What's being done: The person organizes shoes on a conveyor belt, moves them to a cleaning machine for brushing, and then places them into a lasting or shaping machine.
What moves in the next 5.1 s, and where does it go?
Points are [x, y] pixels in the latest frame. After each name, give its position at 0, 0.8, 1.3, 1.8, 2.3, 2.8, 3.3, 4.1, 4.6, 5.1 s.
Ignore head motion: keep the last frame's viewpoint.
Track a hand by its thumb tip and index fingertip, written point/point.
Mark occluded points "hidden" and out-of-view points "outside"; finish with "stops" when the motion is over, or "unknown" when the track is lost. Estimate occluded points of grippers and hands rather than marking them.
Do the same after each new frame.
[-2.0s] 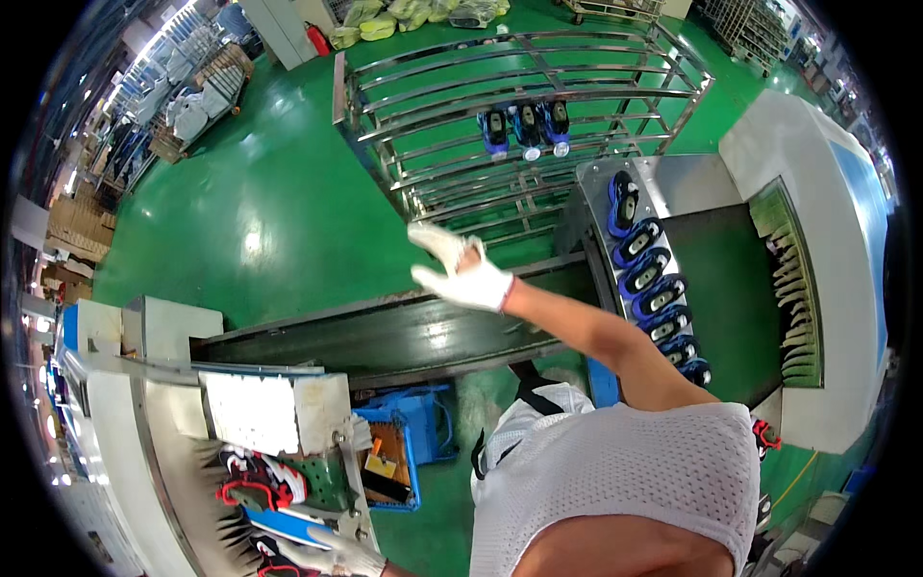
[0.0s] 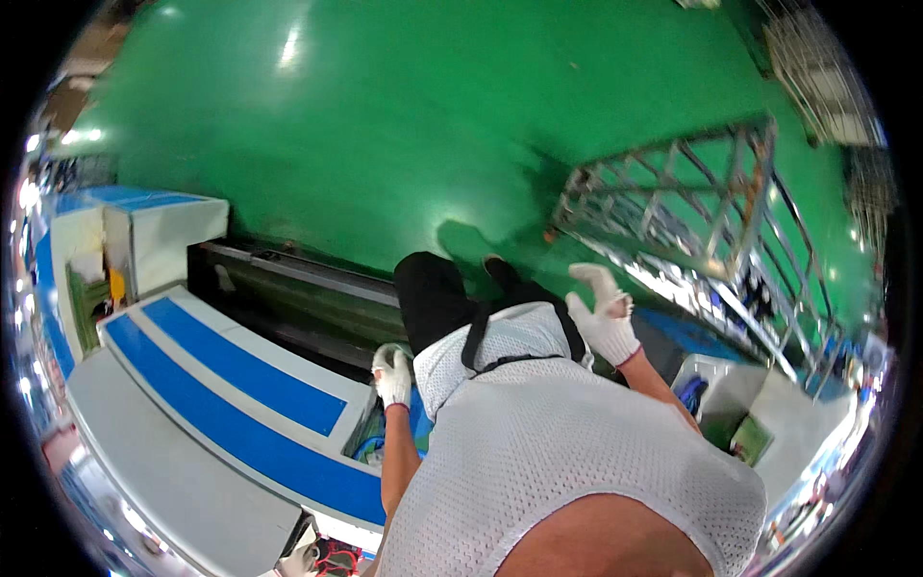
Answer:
left hand: [397, 351]/[387, 346] [250, 160]/[252, 166] [248, 161]/[255, 173] [203, 115]/[208, 124] [161, 91]/[163, 99] [179, 94]/[182, 101] [135, 91]/[138, 95] [121, 96]/[123, 99] [102, 111]/[104, 114] [101, 109]/[103, 112]
right hand: [575, 298]/[579, 276] [420, 110]/[429, 109] [287, 32]/[294, 32] [303, 24]/[310, 23] [246, 28]/[252, 26] [180, 22]/[183, 22] [189, 27]/[191, 25] [132, 51]/[135, 50] [143, 56]/[147, 53] [116, 71]/[116, 72]

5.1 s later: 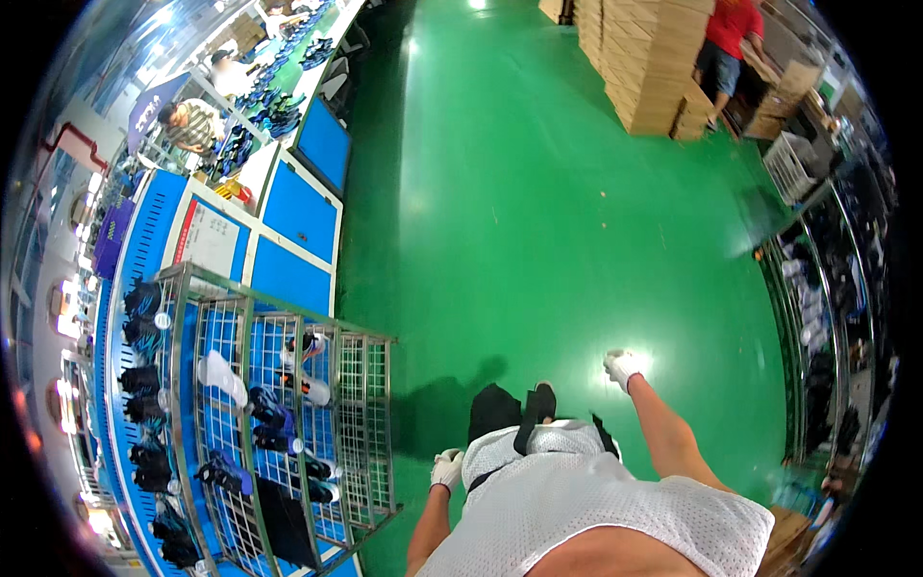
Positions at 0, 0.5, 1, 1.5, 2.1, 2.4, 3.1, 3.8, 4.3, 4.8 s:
left hand: [461, 457]/[454, 455] [412, 301]/[409, 307] [381, 196]/[378, 205] [367, 181]/[366, 190] [323, 97]/[321, 102] [321, 89]/[320, 95] [301, 75]/[302, 87] [311, 67]/[304, 76] [305, 73]/[300, 82] [296, 60]/[299, 67]
right hand: [599, 366]/[598, 366] [575, 310]/[581, 306] [515, 210]/[518, 212] [445, 105]/[447, 106] [420, 90]/[420, 88] [409, 74]/[409, 74] [319, 55]/[323, 58] [318, 54]/[326, 58] [316, 62]/[322, 66] [314, 61]/[315, 65]

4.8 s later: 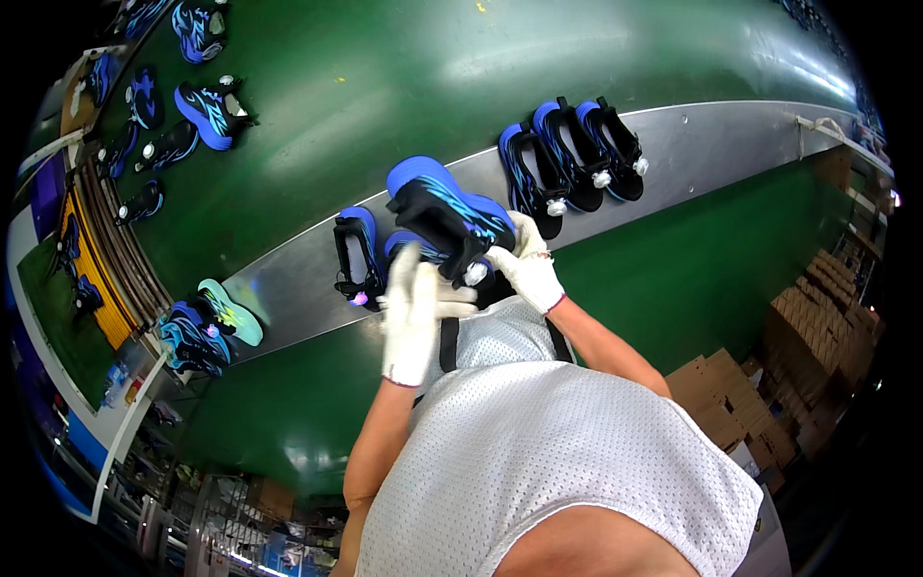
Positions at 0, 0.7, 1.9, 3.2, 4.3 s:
black and blue sneaker: [447, 216] [466, 220] [488, 205] [520, 193] [520, 193]
black and blue sneaker: [532, 179] [532, 179] [534, 186] [564, 190] [564, 190]
black and blue sneaker: [571, 154] [571, 154] [571, 154] [570, 172] [599, 159]
black and blue sneaker: [611, 149] [611, 149] [611, 149] [611, 157] [640, 157]
left hand: [422, 266]/[416, 246] [497, 264]/[465, 239] [509, 244]/[481, 232] [590, 265]/[585, 206] [508, 262]/[499, 226]
right hand: [486, 252]/[500, 217] [503, 269]/[515, 240] [570, 224]/[567, 219] [648, 186]/[640, 173] [699, 168]/[696, 160]

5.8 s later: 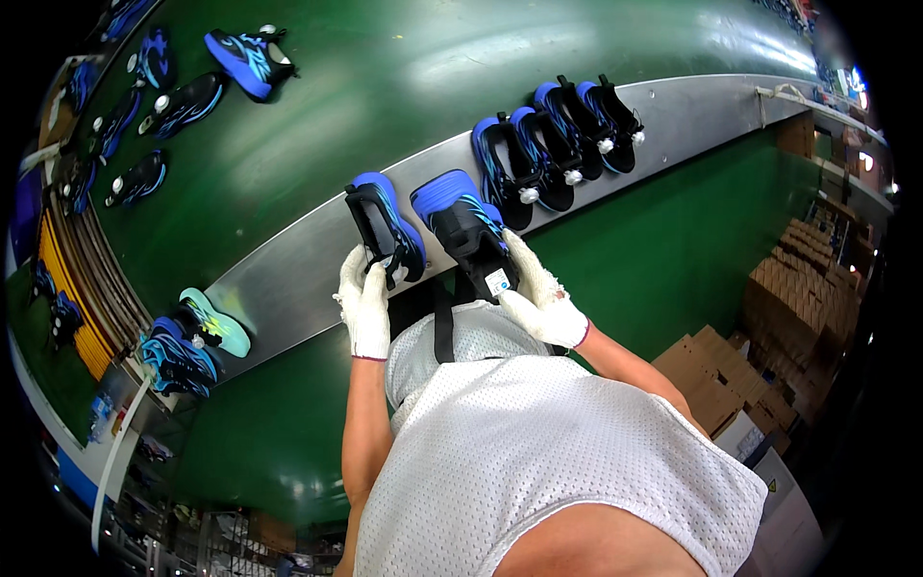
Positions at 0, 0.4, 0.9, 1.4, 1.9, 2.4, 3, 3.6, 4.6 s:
black and blue sneaker: [385, 228] [427, 204] [436, 196] [427, 217] [409, 233] [418, 221] [402, 219] [413, 216] [415, 217]
black and blue sneaker: [466, 231] [523, 215] [538, 212] [527, 205] [454, 196] stops
left hand: [377, 267]/[362, 248] [426, 249]/[402, 225] [429, 237]/[393, 219] [414, 258]/[396, 234] [399, 265]/[380, 245] [411, 238]/[393, 228] [412, 256]/[377, 241] [434, 239]/[403, 231] [405, 399]/[393, 398]
right hand: [504, 297]/[508, 234] [554, 291]/[551, 232] [574, 278]/[567, 228] [563, 270]/[551, 224] [471, 244]/[492, 207] [462, 229]/[474, 199] [506, 214]/[511, 177] [516, 225]/[523, 181] [409, 343]/[402, 320]

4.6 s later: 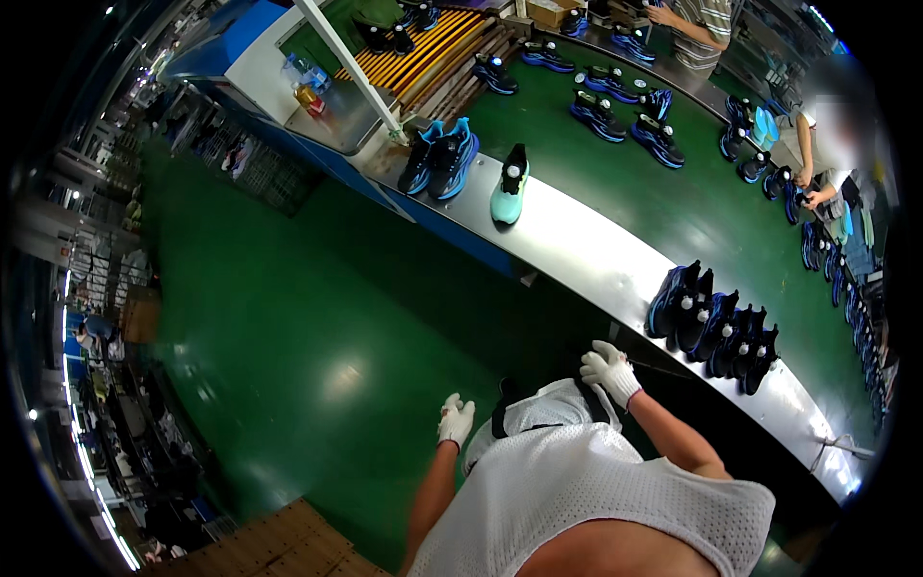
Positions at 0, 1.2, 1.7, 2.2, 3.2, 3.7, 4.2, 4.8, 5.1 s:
left hand: [472, 403]/[455, 396] [360, 266]/[351, 262] [304, 287]/[297, 285] [253, 242]/[251, 244] [183, 253]/[186, 260] [173, 240]/[177, 247] [164, 226]/[168, 232] [156, 203]/[158, 208] [165, 196]/[166, 200]
right hand: [593, 351]/[592, 342] [458, 145]/[471, 174] [466, 170]/[463, 186] [349, 221]/[363, 225] [236, 209]/[244, 211] [208, 178]/[211, 179] [200, 178]/[204, 178] [180, 155]/[181, 156] [177, 140]/[179, 141]

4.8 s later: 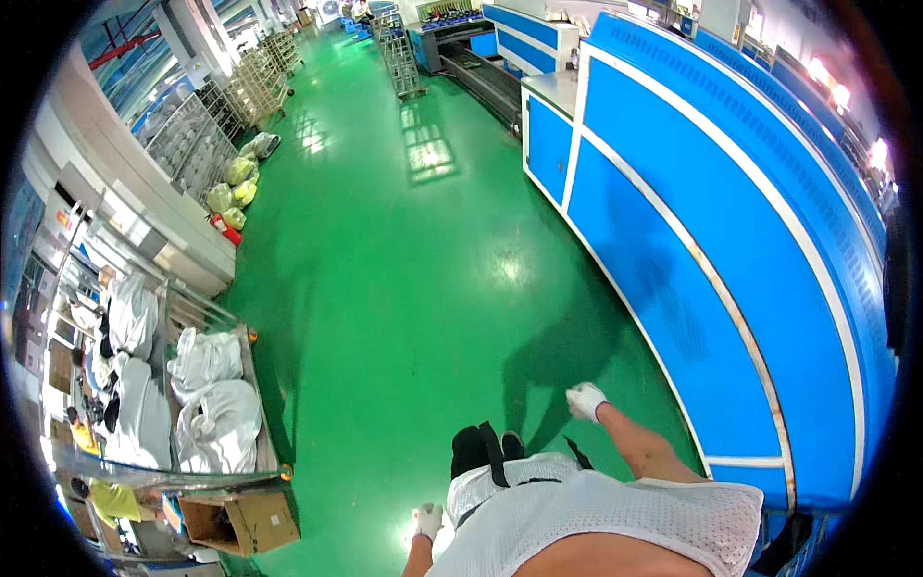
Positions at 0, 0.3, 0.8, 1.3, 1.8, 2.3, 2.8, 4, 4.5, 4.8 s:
left hand: [440, 507]/[435, 505] [444, 445]/[436, 444] [405, 189]/[400, 193] [420, 192]/[412, 204] [417, 93]/[412, 99] [432, 73]/[428, 78] [436, 50]/[433, 54] [470, 16]/[465, 16] [471, 16]/[466, 16] [477, 13]/[474, 11]
right hand: [569, 399]/[570, 405] [546, 291]/[545, 297] [548, 258]/[549, 268] [503, 127]/[504, 131] [484, 94]/[490, 100] [480, 67]/[483, 70] [479, 52]/[480, 56] [508, 28]/[512, 32] [497, 16]/[501, 18] [487, 14]/[490, 15]

